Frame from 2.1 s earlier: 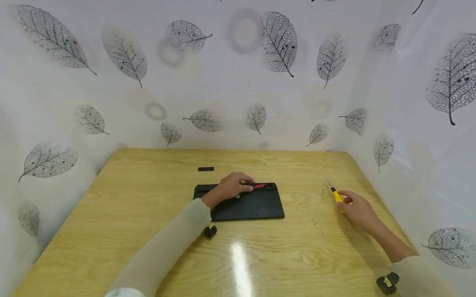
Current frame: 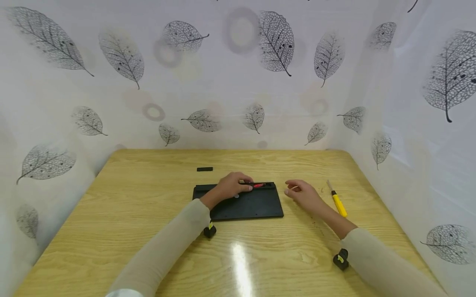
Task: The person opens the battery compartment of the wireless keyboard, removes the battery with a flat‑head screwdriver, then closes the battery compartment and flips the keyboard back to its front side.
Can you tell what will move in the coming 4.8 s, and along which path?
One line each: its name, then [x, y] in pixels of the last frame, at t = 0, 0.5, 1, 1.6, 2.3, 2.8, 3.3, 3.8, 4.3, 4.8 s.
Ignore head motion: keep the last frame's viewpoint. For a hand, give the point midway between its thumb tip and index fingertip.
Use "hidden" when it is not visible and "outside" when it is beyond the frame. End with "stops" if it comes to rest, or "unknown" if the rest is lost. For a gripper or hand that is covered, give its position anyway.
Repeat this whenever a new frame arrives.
red and black battery: [259, 186] [259, 186] [259, 186] [260, 185] [261, 186] [261, 184] [260, 181] [255, 175] [245, 174] [236, 176]
left hand: [253, 186] [254, 185] [254, 185] [260, 186] [262, 186] [262, 187] [262, 183] [258, 177] [247, 176] [236, 175]
right hand: [286, 187] [274, 185] stops

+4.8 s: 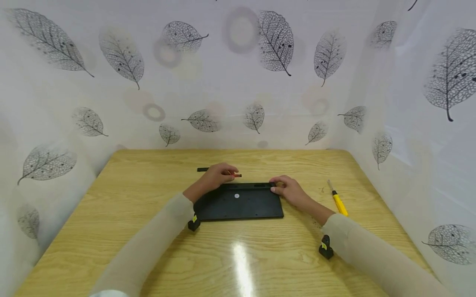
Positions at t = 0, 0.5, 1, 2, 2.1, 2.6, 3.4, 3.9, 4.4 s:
left hand: [237, 175] [235, 174] [233, 173] [232, 171] [231, 171] [230, 172] [226, 165] [212, 163] [207, 168]

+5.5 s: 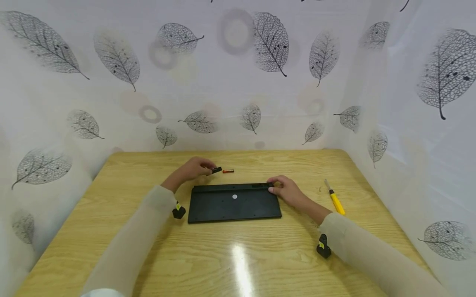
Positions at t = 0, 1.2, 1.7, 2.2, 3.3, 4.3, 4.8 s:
black battery cover: [214, 171] [255, 180] [260, 185] stops
left hand: [214, 170] [256, 179] [261, 183] stops

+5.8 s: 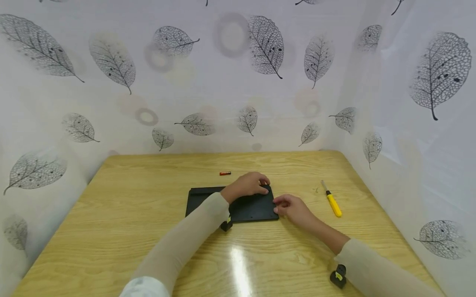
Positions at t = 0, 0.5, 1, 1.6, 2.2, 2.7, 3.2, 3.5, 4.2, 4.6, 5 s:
black wireless keyboard: [232, 205] [233, 204] [234, 199] [233, 186] [243, 175] [247, 178] [246, 178] [241, 180] [229, 180] [220, 180] [213, 183]
left hand: [270, 188] [270, 187] [269, 177] [261, 152] [250, 132] [246, 135] [248, 140] [241, 147] [218, 149] [201, 150] [183, 155]
right hand: [274, 205] [274, 207] [275, 197] [272, 176] [266, 157] [260, 157] [258, 148] [249, 150] [228, 172] [227, 190] [229, 198]

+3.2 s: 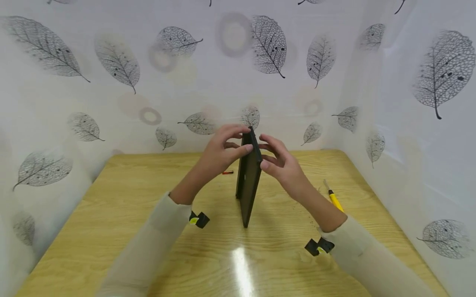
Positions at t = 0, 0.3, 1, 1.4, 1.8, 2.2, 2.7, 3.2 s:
black wireless keyboard: [248, 177] [244, 178] [231, 179] [223, 179] [216, 182] [211, 187] [225, 195] [235, 197]
left hand: [250, 139] [243, 145] [221, 147] [204, 148] [187, 153] [173, 167] [183, 187] [195, 196]
right hand: [261, 147] [252, 148] [231, 170] [229, 189] [231, 197] [237, 199] [254, 200] [263, 197]

